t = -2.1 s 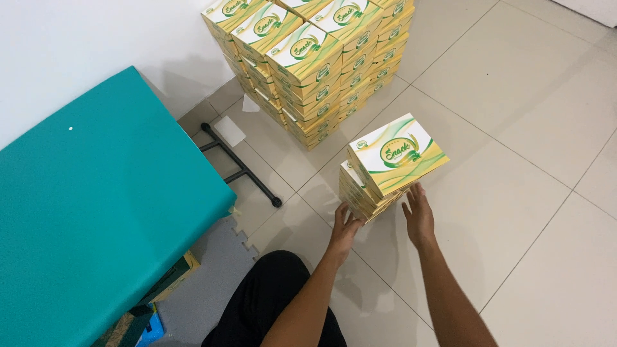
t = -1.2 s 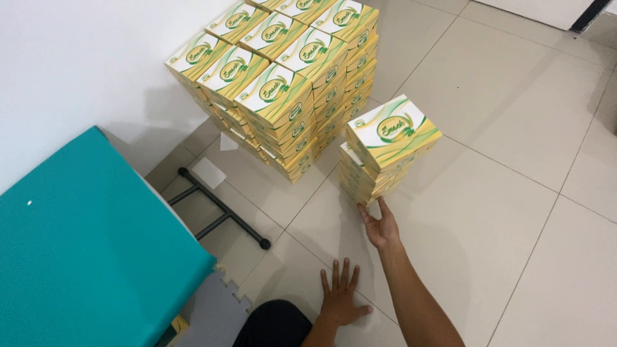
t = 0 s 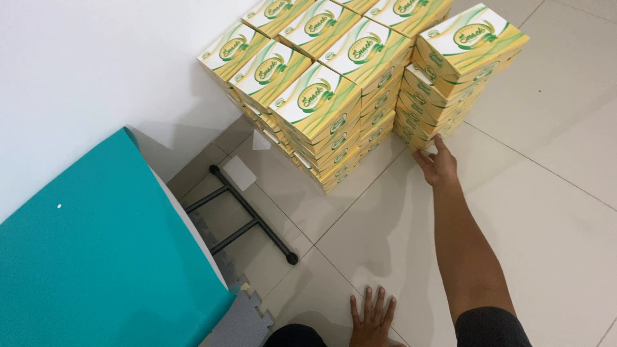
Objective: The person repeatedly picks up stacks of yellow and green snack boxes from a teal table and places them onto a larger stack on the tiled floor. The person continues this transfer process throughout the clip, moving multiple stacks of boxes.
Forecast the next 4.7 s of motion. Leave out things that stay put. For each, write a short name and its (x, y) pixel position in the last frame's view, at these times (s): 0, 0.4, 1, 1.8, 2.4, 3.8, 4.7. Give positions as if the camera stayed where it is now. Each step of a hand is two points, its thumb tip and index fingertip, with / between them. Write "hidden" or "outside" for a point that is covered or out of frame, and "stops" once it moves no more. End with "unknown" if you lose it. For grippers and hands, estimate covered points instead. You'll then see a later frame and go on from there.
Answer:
left hand: outside/(394, 298) outside/(396, 298) outside/(397, 302) outside outside outside unknown
right hand: (438, 134)/(437, 143) (531, 42)/(542, 43) (518, 55)/(552, 45) outside outside outside unknown

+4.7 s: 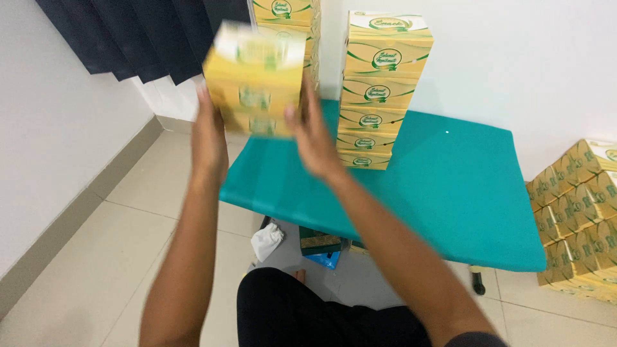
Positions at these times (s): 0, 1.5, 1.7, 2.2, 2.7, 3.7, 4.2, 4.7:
stack of yellow snack boxes: (378, 96) (446, 121) (534, 147) outside outside outside outside outside
stack of two yellow snack boxes: (256, 82) (267, 155) stops
left hand: (205, 76)/(224, 64) (411, 138)/(410, 139) (495, 164)/(503, 166) outside outside outside outside outside
right hand: (280, 98)/(300, 72) (500, 140)/(470, 141) (614, 172)/(567, 166) outside outside outside outside outside

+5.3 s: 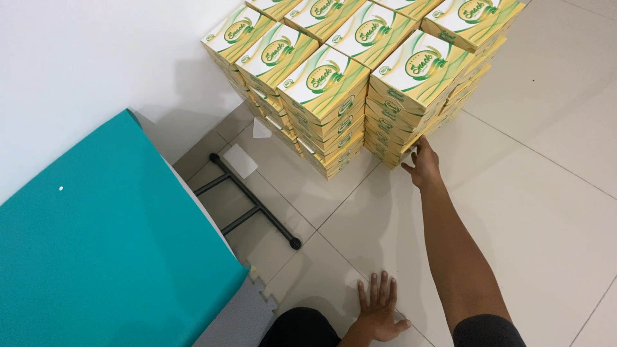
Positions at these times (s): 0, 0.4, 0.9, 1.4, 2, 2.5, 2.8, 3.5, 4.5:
stack of yellow snack boxes: (413, 96) (424, 77) stops
left hand: (412, 323)/(394, 280) (405, 324)/(391, 280) outside outside outside unknown
right hand: (423, 135)/(418, 139) (391, 203)/(404, 186) (195, 286)/(184, 266) outside outside unknown

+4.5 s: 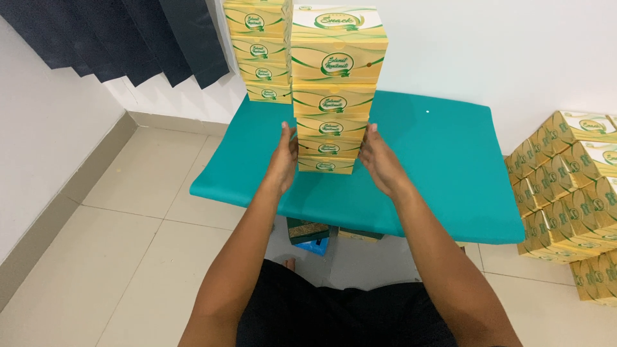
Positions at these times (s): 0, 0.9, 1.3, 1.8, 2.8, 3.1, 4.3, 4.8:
stack of two yellow snack boxes: (328, 157) (383, 171) (541, 210) outside (595, 299) (597, 294) outside hidden
stack of three yellow snack boxes: (335, 82) (407, 98) outside outside outside outside outside hidden
left hand: (285, 118)/(296, 125) (364, 135)/(370, 135) (536, 168)/(535, 169) (614, 267)/(593, 256) (584, 287)/(559, 278) (582, 271)/(555, 274) outside (405, 140)/(411, 134)
right hand: (371, 113)/(362, 114) (440, 140)/(416, 144) outside/(601, 183) outside outside outside outside (542, 177)/(552, 162)

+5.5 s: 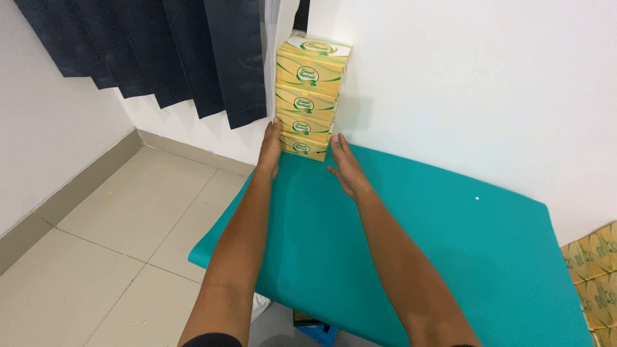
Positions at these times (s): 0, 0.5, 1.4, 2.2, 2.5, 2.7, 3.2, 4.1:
yellow and green snack box: (311, 66) (393, 109) (610, 203) outside outside outside stops
yellow and green snack box: (306, 103) (381, 152) (559, 250) (573, 216) (590, 212) outside outside outside
yellow and green snack box: (304, 127) (369, 172) (482, 249) (482, 249) (482, 249) (482, 249) (482, 249) (542, 226)
yellow and green snack box: (303, 148) (356, 188) (490, 267) stops
left hand: (277, 113)/(272, 121) (342, 165)/(339, 165) (565, 209)/(522, 170) (543, 237)/(529, 200) (559, 242)/(550, 200) outside outside (539, 247)/(499, 222)
right hand: (332, 133)/(339, 136) (408, 181)/(402, 178) outside/(610, 193) outside outside outside outside outside

